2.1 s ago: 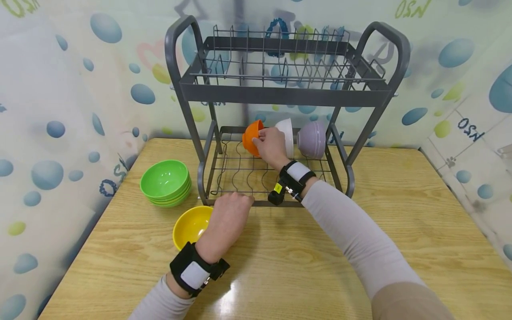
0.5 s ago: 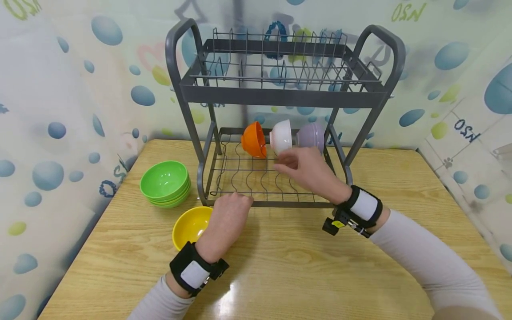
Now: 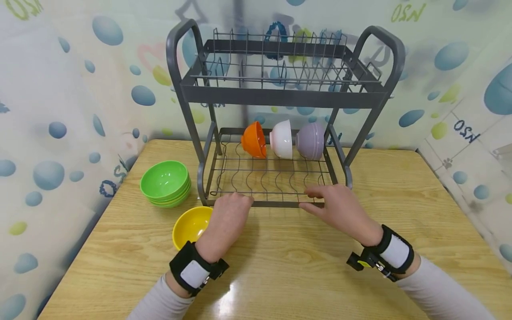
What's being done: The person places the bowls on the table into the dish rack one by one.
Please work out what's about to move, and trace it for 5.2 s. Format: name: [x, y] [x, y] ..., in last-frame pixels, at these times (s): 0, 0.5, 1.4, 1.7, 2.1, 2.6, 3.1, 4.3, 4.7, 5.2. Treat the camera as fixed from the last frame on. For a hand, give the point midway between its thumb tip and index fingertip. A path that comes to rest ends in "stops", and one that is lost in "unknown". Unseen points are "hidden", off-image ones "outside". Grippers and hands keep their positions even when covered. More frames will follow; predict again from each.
yellow bowl: [193, 228] [193, 228] [193, 228] [193, 228] [193, 228] [200, 231] [205, 233] [243, 237] stops
left hand: [241, 206] [241, 206] [186, 206] [179, 215] [179, 225] [179, 222] [187, 223] [229, 220] [236, 222] [236, 223]
right hand: [297, 201] [305, 206] [307, 205] [307, 205] [307, 205] [307, 205] [308, 205] [279, 227] [264, 247] [263, 251]

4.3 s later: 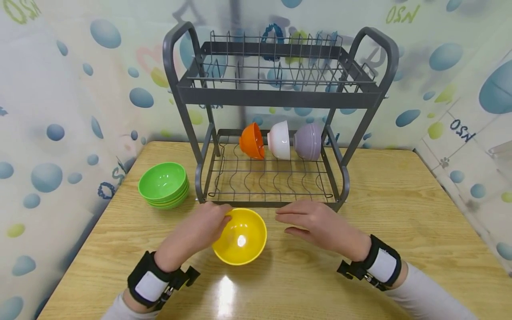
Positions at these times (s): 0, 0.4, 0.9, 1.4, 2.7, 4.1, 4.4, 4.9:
yellow bowl: [240, 236] [244, 239] [243, 239] [251, 231] [224, 151] [225, 122] [225, 126] [227, 131]
left hand: [227, 221] [234, 222] [234, 224] [237, 208] [224, 204] stops
right hand: [277, 227] [262, 247] [261, 251] [268, 244] [241, 157] [232, 120] [231, 125] [233, 128]

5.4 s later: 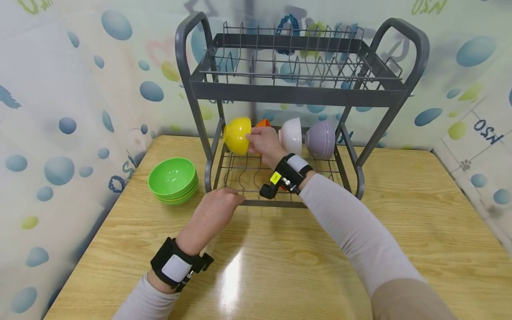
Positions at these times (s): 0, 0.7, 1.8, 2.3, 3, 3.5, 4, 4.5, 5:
right hand: [242, 132] [239, 134] [233, 136] [233, 136] [245, 143] [276, 179] [310, 205] [322, 206] [325, 206]

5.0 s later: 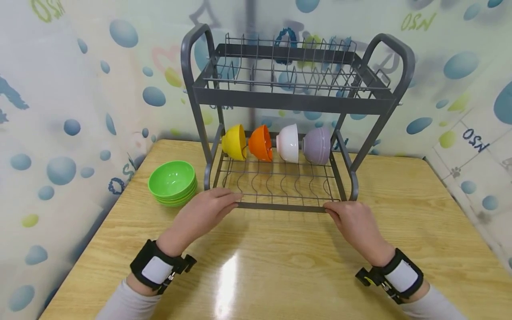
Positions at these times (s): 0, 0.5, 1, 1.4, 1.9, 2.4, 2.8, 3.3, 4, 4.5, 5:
green bowl: [172, 180] [172, 180] [172, 180] [172, 179] [172, 178] [166, 171] [179, 172] [235, 189] [268, 202] [282, 206] [287, 209]
left hand: [235, 202] [190, 181] [181, 190] [178, 198] [178, 194] [171, 188] [179, 192] [231, 211] [259, 224] [272, 228] [278, 230]
right hand: [321, 209] [321, 209] [320, 209] [320, 209] [320, 209] [320, 209] [320, 209] [321, 209] [321, 211] [308, 216] [300, 227]

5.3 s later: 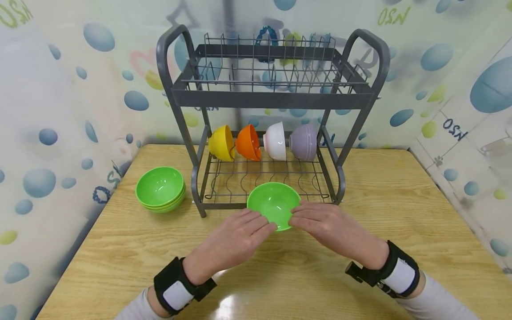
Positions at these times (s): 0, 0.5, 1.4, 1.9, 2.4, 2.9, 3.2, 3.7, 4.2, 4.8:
green bowl: [274, 206] [279, 198] [289, 172] [296, 161] [305, 166] [308, 170] stops
left hand: [266, 229] [267, 222] [245, 204] [236, 203] stops
right hand: [290, 223] [292, 216] [305, 183] [308, 166] [316, 165] [318, 169] [318, 170] [317, 172] [313, 174] [313, 175]

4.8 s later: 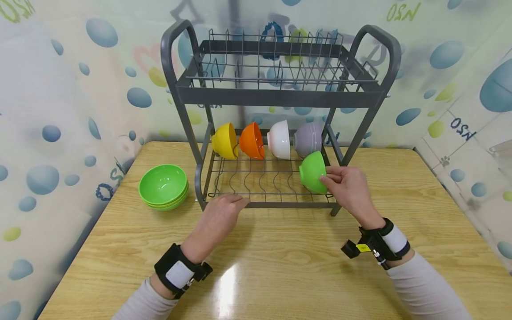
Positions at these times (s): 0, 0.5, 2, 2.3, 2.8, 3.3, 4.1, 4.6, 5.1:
left hand: [240, 202] [240, 202] [239, 202] [239, 202] [215, 196] [175, 188] [169, 196] [167, 205] [168, 203]
right hand: [318, 174] [318, 175] [301, 203] stops

